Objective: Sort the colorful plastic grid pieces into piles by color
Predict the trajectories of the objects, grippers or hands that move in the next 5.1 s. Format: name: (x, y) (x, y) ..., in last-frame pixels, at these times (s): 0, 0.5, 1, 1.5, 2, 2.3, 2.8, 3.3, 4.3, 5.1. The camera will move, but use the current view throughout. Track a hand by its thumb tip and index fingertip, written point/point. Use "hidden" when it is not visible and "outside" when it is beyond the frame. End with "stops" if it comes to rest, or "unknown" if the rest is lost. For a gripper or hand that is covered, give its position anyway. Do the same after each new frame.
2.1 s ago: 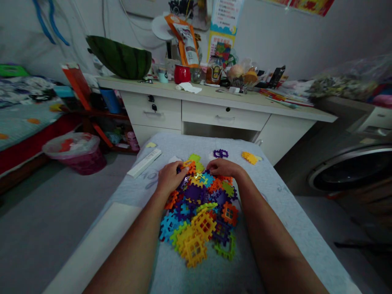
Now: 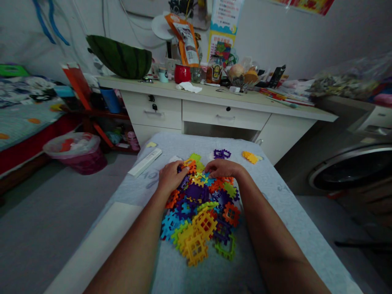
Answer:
light blue square piece: (208, 179) (209, 176) (228, 157) (247, 162) (256, 170) (256, 173) hidden hidden hidden (259, 175)
orange square frame piece: hidden hidden hidden (226, 176) (226, 176) (226, 176) (226, 176) (226, 176) (242, 170) (258, 192)
right hand: (210, 178)/(205, 175) (210, 173)/(207, 172) (230, 154)/(232, 153) (250, 158)/(251, 158) (251, 171)/(257, 169) (253, 176)/(255, 171) (246, 166)/(249, 164) (243, 164)/(247, 161) (244, 169)/(241, 168) (258, 196)/(257, 188)

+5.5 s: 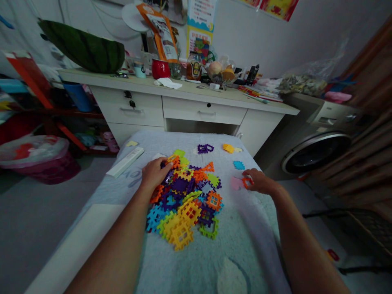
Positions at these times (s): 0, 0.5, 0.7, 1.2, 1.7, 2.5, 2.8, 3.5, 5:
orange triangle piece: (209, 167) (208, 167) (210, 170) (244, 172) (253, 182) (253, 181) (253, 181) (253, 181) (250, 182)
lime green square piece: (213, 180) (213, 180) (213, 180) (213, 180) (213, 180) (215, 180) (227, 182) (262, 203) hidden
right hand: (248, 187)/(242, 177) (217, 171)/(210, 168) (216, 173)/(211, 170) (247, 174)/(243, 173) (252, 185)/(251, 181) (219, 189)/(212, 175) (227, 191)/(227, 178) (266, 211)/(259, 194) (247, 187)/(245, 177)

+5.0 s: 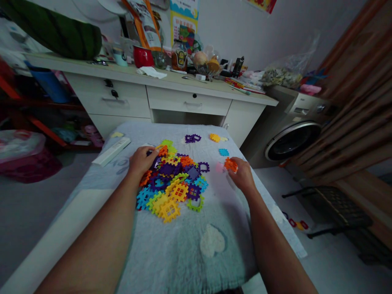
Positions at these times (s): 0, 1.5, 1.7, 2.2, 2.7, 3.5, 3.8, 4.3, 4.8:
purple square frame piece: (203, 167) (209, 172) (208, 169) (197, 146) (189, 137) (191, 137) (191, 137) hidden hidden
purple solid square piece: hidden (193, 173) (193, 173) (193, 173) (193, 173) (192, 172) (193, 163) (198, 141) (197, 137)
left hand: (157, 151)/(156, 151) (156, 152)/(154, 153) (158, 161)/(153, 157) (157, 166)/(154, 162) stops
right hand: (229, 169)/(228, 161) (212, 179)/(210, 177) (211, 175)/(210, 174) (198, 151)/(198, 150) (192, 142)/(189, 140) (198, 171)/(194, 166) (198, 161)/(198, 158) (201, 141)/(205, 141) (201, 141)/(202, 140)

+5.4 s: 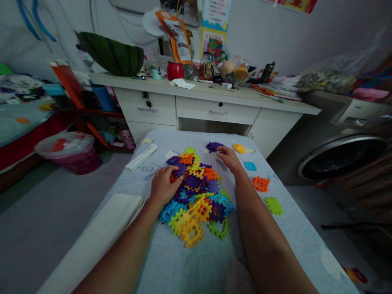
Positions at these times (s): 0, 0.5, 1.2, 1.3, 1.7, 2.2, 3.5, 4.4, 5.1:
orange round-hole piece: (211, 173) (211, 173) (209, 165) (211, 161) (230, 157) (267, 176) (263, 184) stops
purple solid square piece: hidden hidden hidden hidden hidden hidden (215, 188) (217, 193) (218, 161)
right hand: (217, 154)/(216, 152) (213, 174)/(213, 172) (211, 162)/(214, 161) (213, 158)/(215, 158) (235, 158)/(236, 157) (273, 178)/(272, 177) (215, 188)/(217, 181) (218, 193)/(222, 188) (221, 159)/(226, 161)

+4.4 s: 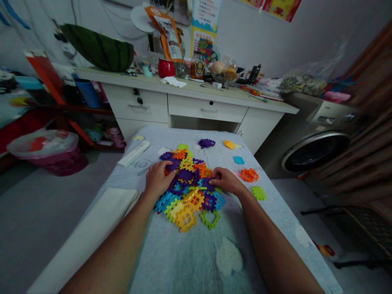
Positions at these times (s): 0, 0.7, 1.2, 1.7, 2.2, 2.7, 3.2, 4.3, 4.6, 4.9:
purple solid square piece: (208, 183) (209, 154) (216, 143) (210, 141) (210, 141) (210, 141) hidden hidden hidden hidden
purple grid piece: hidden hidden hidden hidden (195, 159) (199, 170) (209, 144) (206, 141) stops
right hand: (210, 184)/(213, 179) (212, 154)/(216, 155) (217, 144)/(222, 146) (215, 146)/(217, 144) (197, 160)/(200, 160) (199, 169)/(198, 167) (212, 145)/(214, 143) (201, 148)/(199, 144) (184, 157)/(180, 150) (186, 155)/(182, 151)

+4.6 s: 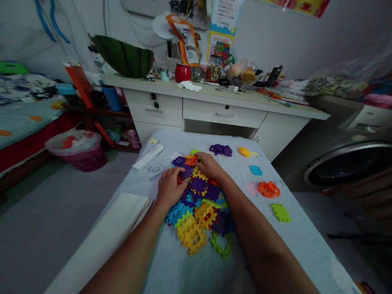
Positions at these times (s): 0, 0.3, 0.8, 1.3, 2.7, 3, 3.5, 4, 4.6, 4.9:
orange open grid piece: (192, 161) (193, 160) (208, 163) (257, 185) (269, 189) hidden hidden hidden hidden hidden
orange window piece: hidden hidden (216, 178) (216, 178) (221, 179) (266, 180) (274, 190) (282, 198) stops
right hand: (196, 164)/(193, 156) (199, 162)/(195, 158) (215, 159)/(212, 159) (263, 181)/(262, 181) (228, 184)/(225, 176) (260, 182)/(259, 175) (277, 188)/(278, 187) (250, 179)/(248, 176) (216, 181)/(214, 176) (223, 179)/(218, 176)

